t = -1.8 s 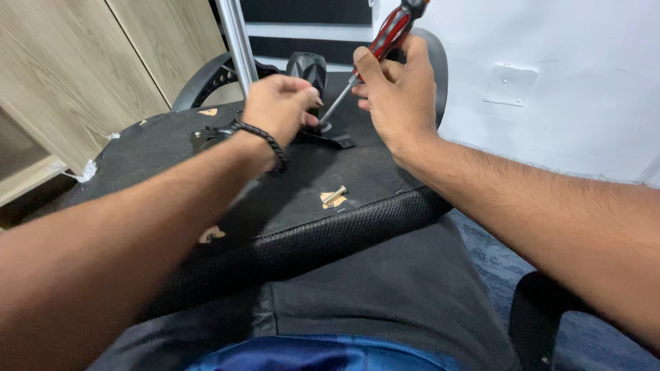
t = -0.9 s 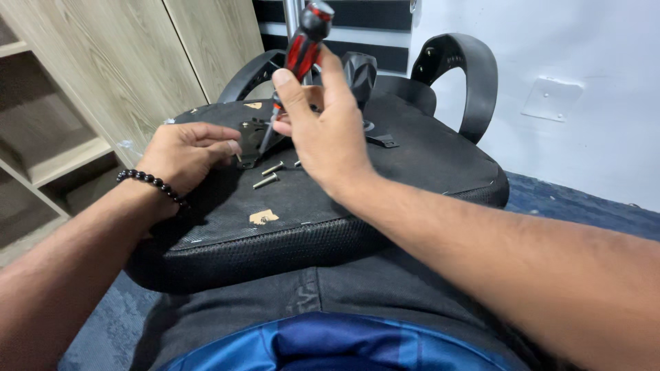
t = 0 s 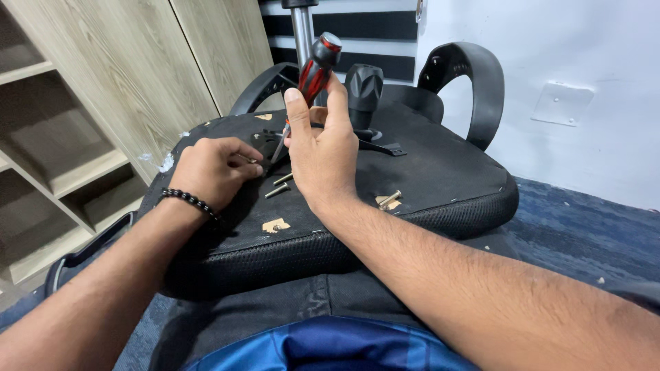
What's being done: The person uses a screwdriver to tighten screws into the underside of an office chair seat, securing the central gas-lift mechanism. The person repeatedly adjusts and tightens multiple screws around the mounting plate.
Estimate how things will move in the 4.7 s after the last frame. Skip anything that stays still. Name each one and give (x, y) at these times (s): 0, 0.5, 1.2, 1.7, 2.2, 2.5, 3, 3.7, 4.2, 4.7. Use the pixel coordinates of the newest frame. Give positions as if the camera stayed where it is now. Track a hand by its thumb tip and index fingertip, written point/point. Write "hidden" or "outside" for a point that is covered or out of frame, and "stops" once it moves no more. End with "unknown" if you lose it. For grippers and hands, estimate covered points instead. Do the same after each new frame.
red and black screwdriver: (304, 97) (300, 93) (291, 92) (286, 100) (248, 93) (265, 81) (236, 81) (253, 84) (260, 87) (273, 83)
left hand: (258, 170)/(256, 158) (263, 171)/(259, 157) (264, 171)/(261, 163) (259, 168)/(262, 160) (257, 163)/(255, 161) (255, 158)/(255, 156) (257, 155)/(255, 149) (258, 156)/(255, 154) (256, 157)/(258, 151) (261, 161)/(251, 161)
right hand: (289, 97)/(318, 71) (287, 93)/(314, 66) (275, 99)/(306, 60) (265, 113)/(280, 93) (228, 108)/(232, 102) (245, 106)/(249, 106) (245, 121)/(237, 120) (254, 127)/(251, 123) (254, 125)/(251, 121) (258, 123)/(266, 121)

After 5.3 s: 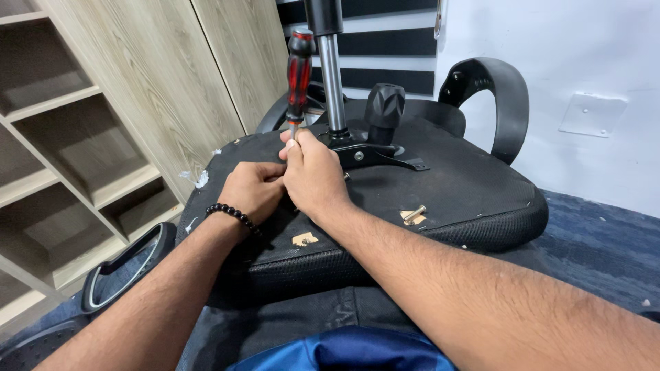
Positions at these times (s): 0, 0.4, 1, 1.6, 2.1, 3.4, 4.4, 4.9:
red and black screwdriver: (296, 107) (311, 110) (291, 110) (291, 108) (302, 106) (304, 108) (289, 108) (262, 107)
left hand: (287, 179)/(290, 171) (287, 181)/(283, 177) (290, 178)/(283, 178) (292, 180)/(288, 173) (283, 179)/(284, 169) (287, 174)/(280, 172) (284, 174)/(282, 171) (283, 173)/(275, 177)
right hand: (292, 144)/(286, 141) (296, 144)/(294, 139) (279, 146)/(280, 144) (277, 145)/(281, 152) (287, 144)/(289, 152) (285, 146)/(288, 145) (281, 149)/(291, 147) (276, 152)/(276, 147)

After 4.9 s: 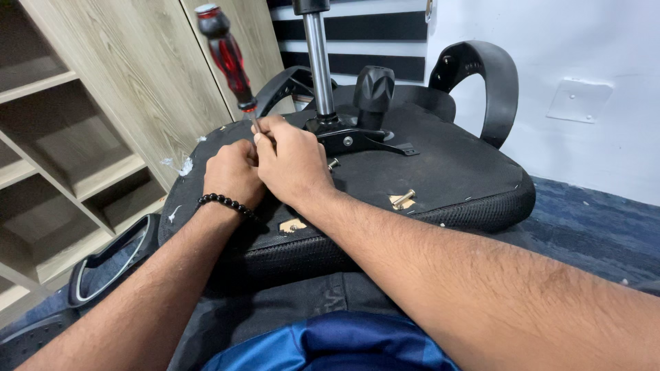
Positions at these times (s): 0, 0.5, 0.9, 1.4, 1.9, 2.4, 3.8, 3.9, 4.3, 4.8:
red and black screwdriver: (242, 91) (251, 93) (273, 89) (261, 88) (276, 89) (277, 89) (293, 91) (290, 92) stops
right hand: (259, 138)/(260, 133) (255, 128)/(268, 126) (264, 121)/(269, 129) (256, 124)/(262, 126) (270, 123)/(271, 131) (272, 127)/(270, 122) (277, 122)/(279, 124) (275, 123)/(278, 127) stops

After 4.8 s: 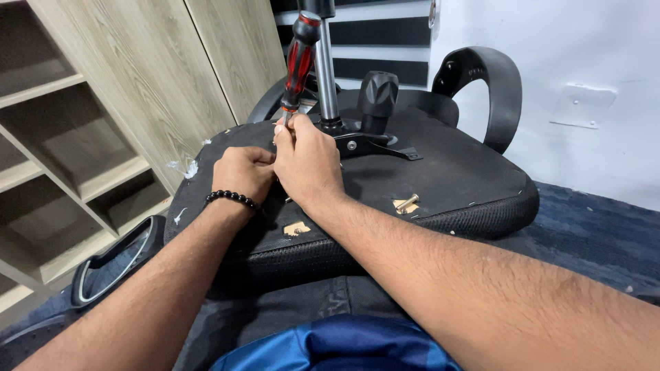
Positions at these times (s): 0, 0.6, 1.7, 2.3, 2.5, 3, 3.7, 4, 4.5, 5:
red and black screwdriver: (292, 95) (296, 94) (300, 94) (301, 96) (301, 96) (301, 96) (311, 95) stops
left hand: (280, 163)/(273, 159) (277, 166)/(271, 166) (276, 163)/(282, 156) (276, 168)/(273, 161) (278, 167)/(270, 164) (286, 164)/(278, 148) (252, 165)/(265, 146) (285, 171)/(283, 162) (275, 165)/(277, 155) (280, 170)/(273, 168)
right hand: (278, 127)/(282, 131) (281, 127)/(285, 131) (285, 126)/(287, 128) (286, 126)/(287, 130) (285, 126)/(287, 128) (283, 125)/(287, 129) (297, 120)/(298, 121) stops

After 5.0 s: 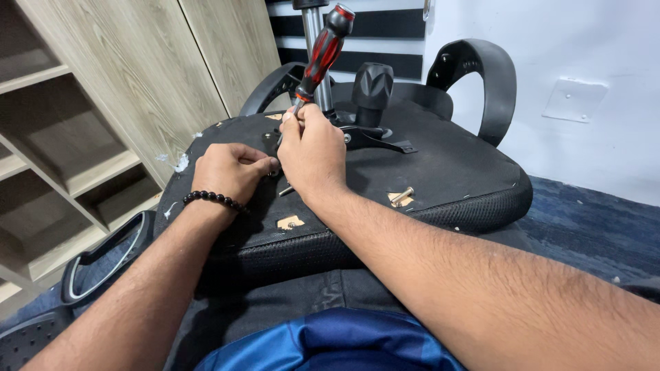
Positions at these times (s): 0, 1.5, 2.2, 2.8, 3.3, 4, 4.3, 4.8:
red and black screwdriver: (306, 89) (304, 92) (304, 89) (303, 88) (309, 87) (336, 86) (335, 87) (297, 88)
silver metal screw: (271, 173) hidden hidden hidden hidden (260, 163) (271, 170) (268, 160)
left hand: (272, 165)/(265, 162) (277, 159)/(273, 147) (280, 163)/(265, 166) (280, 164)/(272, 159) (290, 166)/(280, 154) (257, 154)/(256, 143) (264, 163)/(261, 154) (266, 163)/(268, 153)
right hand: (288, 115)/(289, 118) (288, 120)/(288, 122) (287, 119)/(288, 122) (286, 117)/(287, 120) (291, 112)/(294, 120) (313, 109)/(313, 114) (310, 109)/(311, 114) (277, 119)/(278, 123)

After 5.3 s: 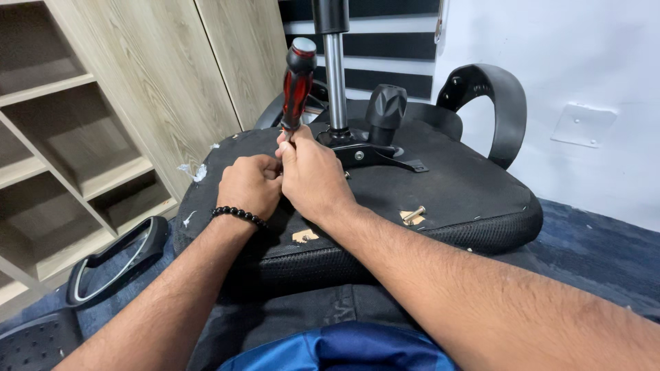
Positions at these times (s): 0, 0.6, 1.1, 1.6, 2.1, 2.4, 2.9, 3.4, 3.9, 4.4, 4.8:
red and black screwdriver: (292, 115) (291, 108) (291, 107) (280, 107) (283, 107) (279, 112) (291, 109) (305, 107) (297, 105) stops

